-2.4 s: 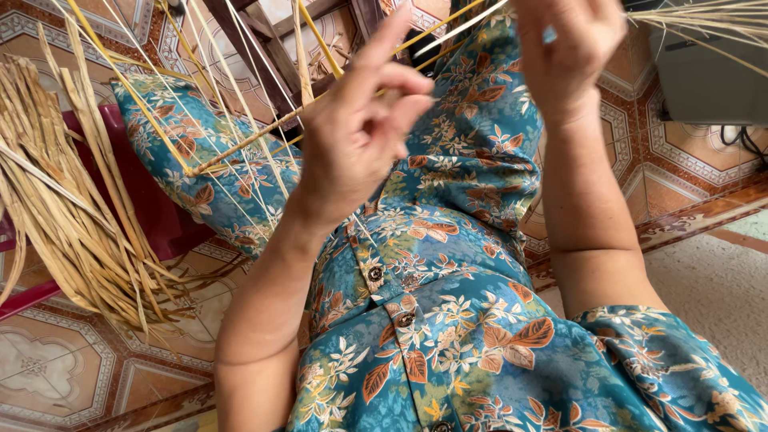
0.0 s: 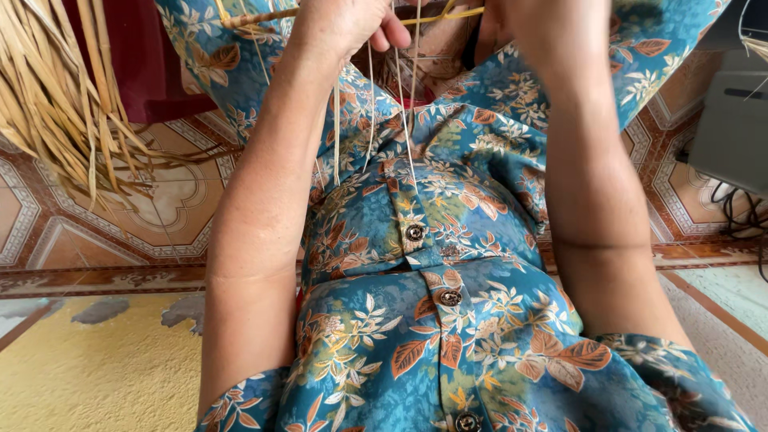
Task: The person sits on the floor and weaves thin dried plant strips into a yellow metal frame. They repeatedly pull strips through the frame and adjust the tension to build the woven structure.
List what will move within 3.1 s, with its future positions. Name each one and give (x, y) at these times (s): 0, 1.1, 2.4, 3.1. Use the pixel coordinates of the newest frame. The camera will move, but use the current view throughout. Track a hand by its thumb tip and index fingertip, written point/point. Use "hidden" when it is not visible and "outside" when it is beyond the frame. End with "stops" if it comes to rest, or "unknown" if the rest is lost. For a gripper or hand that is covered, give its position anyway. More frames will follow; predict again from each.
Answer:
yellow metal frame: (348, 12) (346, 1) outside (363, 1)
thin white cord: (414, 72) (422, 98) (432, 81) (432, 82)
right hand: outside (426, 23)/outside outside (463, 25)/outside

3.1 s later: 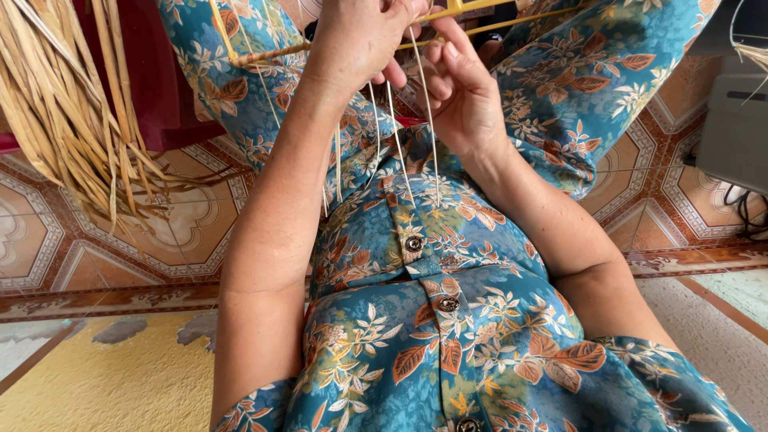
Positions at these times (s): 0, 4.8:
yellow metal frame: (360, 31) (415, 19)
thin white cord: (427, 102) (403, 110)

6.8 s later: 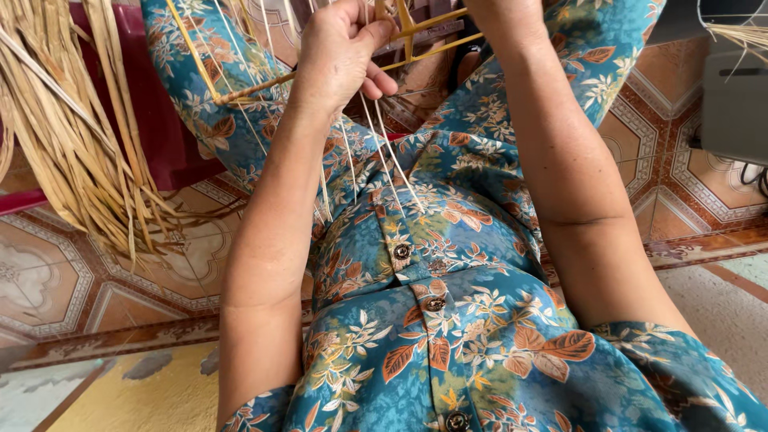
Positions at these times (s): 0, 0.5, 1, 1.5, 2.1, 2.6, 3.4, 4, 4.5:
yellow metal frame: (360, 50) (357, 54) (347, 58) (348, 64) (350, 57) (348, 56) (354, 57) (359, 48) (358, 55)
flat dried plant strip: (383, 12) hidden hidden hidden hidden hidden (407, 49) (405, 51) (403, 54)
thin white cord: hidden hidden (405, 102) (406, 125) (404, 125) (401, 123) (405, 123) (413, 120) (407, 132)
left hand: (387, 20)/(394, 26) (378, 13)/(386, 18) (386, 25)/(392, 31) (373, 35)/(389, 43) (379, 23)/(391, 36) (378, 20)/(387, 40) (383, 23)/(394, 34) (399, 34)/(389, 22) (394, 30)/(393, 60)

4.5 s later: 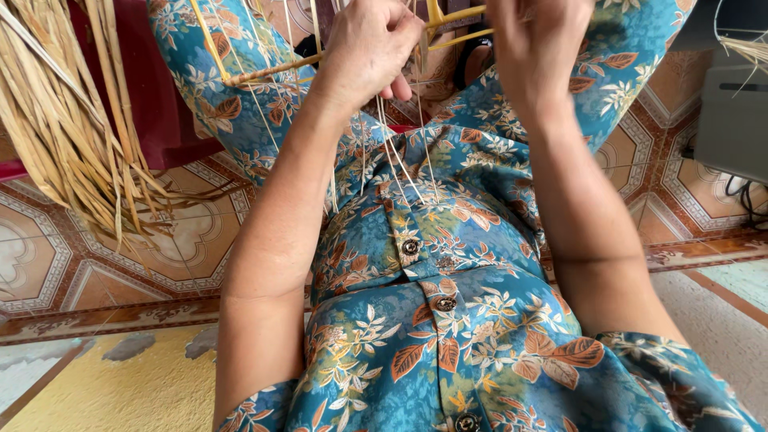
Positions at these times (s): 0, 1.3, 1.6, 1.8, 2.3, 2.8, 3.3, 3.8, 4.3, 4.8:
flat dried plant strip: (421, 42) hidden hidden (421, 55) (452, 24) (449, 2) (448, 18) (445, 33) (447, 26) (443, 38)
thin white cord: (395, 150) (399, 165) (399, 165) (378, 154) (382, 154) (384, 160) stops
thin white cord: (422, 126) (420, 134) (420, 134) (412, 126) (438, 117) (431, 122) stops
left hand: (415, 16)/(411, 48) (425, 25)/outside (423, 23)/(413, 23) (419, 17)/(409, 39) outside (435, 3)/outside (431, 33)/(436, 9) (442, 27)/(435, 15) (448, 5)/(431, 8) (439, 26)/(446, 9)

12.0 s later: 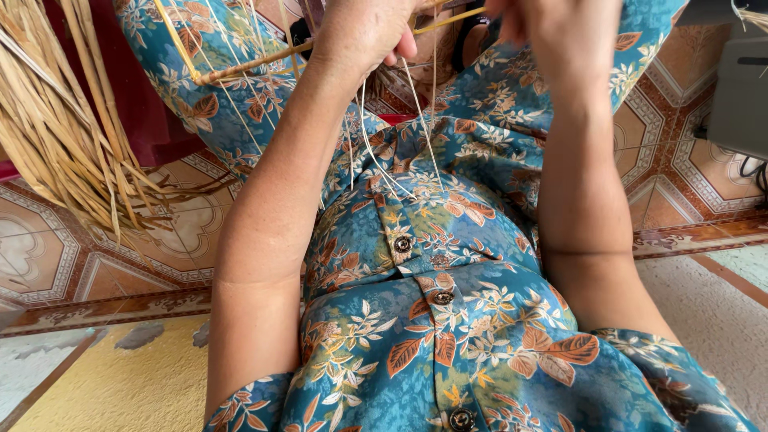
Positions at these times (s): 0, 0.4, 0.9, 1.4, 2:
thin white cord: (434, 72) (456, 86) (440, 96) stops
left hand: outside/(415, 19) outside/(416, 19) outside/(421, 13) outside/(417, 1) outside
right hand: outside (456, 57)/(451, 76) (438, 72)/(436, 91) outside outside

